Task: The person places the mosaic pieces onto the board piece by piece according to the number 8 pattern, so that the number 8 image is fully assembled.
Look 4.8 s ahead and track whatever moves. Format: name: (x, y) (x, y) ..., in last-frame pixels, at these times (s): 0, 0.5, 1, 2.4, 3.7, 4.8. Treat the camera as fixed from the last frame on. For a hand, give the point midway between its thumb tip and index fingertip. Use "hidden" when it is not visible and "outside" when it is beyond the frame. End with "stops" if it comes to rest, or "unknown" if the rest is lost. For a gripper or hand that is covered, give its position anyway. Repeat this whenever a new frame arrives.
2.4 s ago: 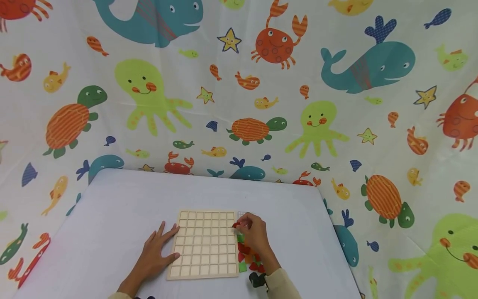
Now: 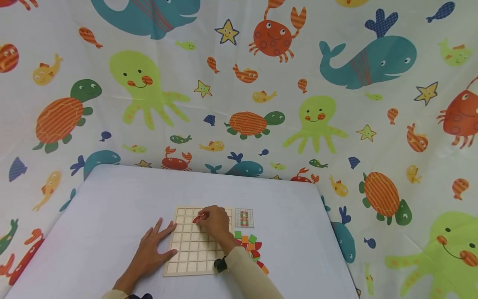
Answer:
orange square tile: (245, 239) (245, 239) (245, 239) (239, 229) (204, 217) (205, 219)
right hand: (193, 219) (218, 218) (244, 228) (235, 228) (201, 216) (208, 216)

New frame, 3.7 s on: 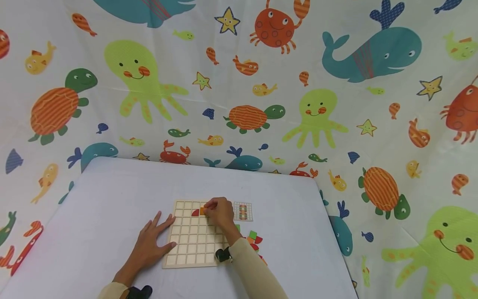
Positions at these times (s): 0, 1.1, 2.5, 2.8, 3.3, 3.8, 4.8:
red quarter-circle tile: hidden hidden (238, 237) (238, 237) (234, 232) (224, 222) (214, 213)
right hand: (199, 210) (207, 210) (233, 238) (233, 240) (229, 231) (221, 222) (211, 212)

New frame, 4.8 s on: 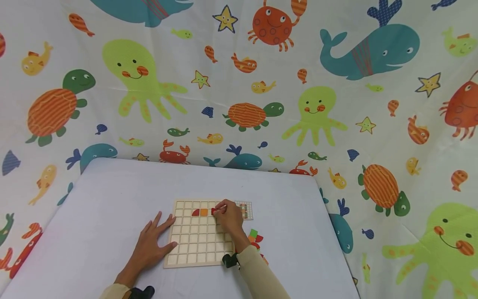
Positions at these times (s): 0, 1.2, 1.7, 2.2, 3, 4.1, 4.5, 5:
green square tile: (237, 226) (237, 226) (237, 226) (237, 226) (220, 220) (195, 218) stops
right hand: (210, 211) (220, 213) (233, 224) (233, 227) (216, 219) (192, 217) (192, 220) (211, 221)

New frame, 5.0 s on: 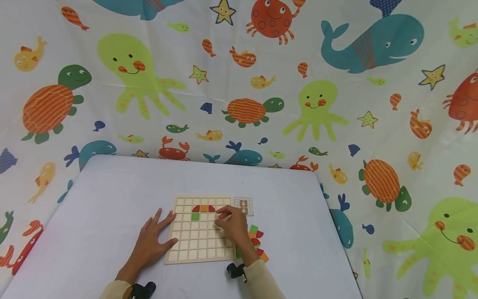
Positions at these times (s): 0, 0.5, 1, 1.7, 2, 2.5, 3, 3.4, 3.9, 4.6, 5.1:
green square tile: (254, 228) (253, 228) (252, 228) (223, 218) (214, 216) stops
red quarter-circle tile: (244, 238) (244, 238) (244, 238) hidden hidden hidden hidden hidden (244, 239) (218, 225) (196, 223)
right hand: (211, 218) (246, 222) (248, 229) (220, 218) (211, 216) (208, 215) (212, 217) (233, 220) (239, 238) (216, 226) (190, 225)

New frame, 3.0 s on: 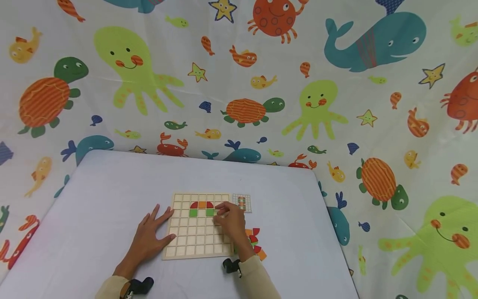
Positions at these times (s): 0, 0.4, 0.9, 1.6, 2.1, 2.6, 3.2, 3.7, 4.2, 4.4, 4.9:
red quarter-circle tile: hidden hidden (242, 235) (216, 221) (194, 220) stops
right hand: (210, 214) (231, 217) (237, 235) (214, 223) (188, 222) (185, 225) (188, 222) (194, 219) (228, 219) (241, 225) (244, 237)

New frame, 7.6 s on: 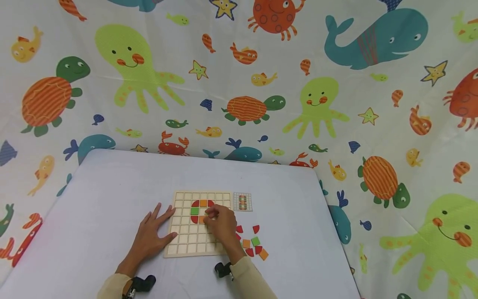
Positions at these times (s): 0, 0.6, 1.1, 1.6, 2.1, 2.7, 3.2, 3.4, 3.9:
red quarter-circle tile: (239, 229) (239, 229) (239, 229) (238, 227) (232, 220) (212, 219) stops
right hand: (200, 217) (229, 217) (236, 231) (234, 228) (227, 220) (207, 218) (205, 220) (207, 220) (229, 224)

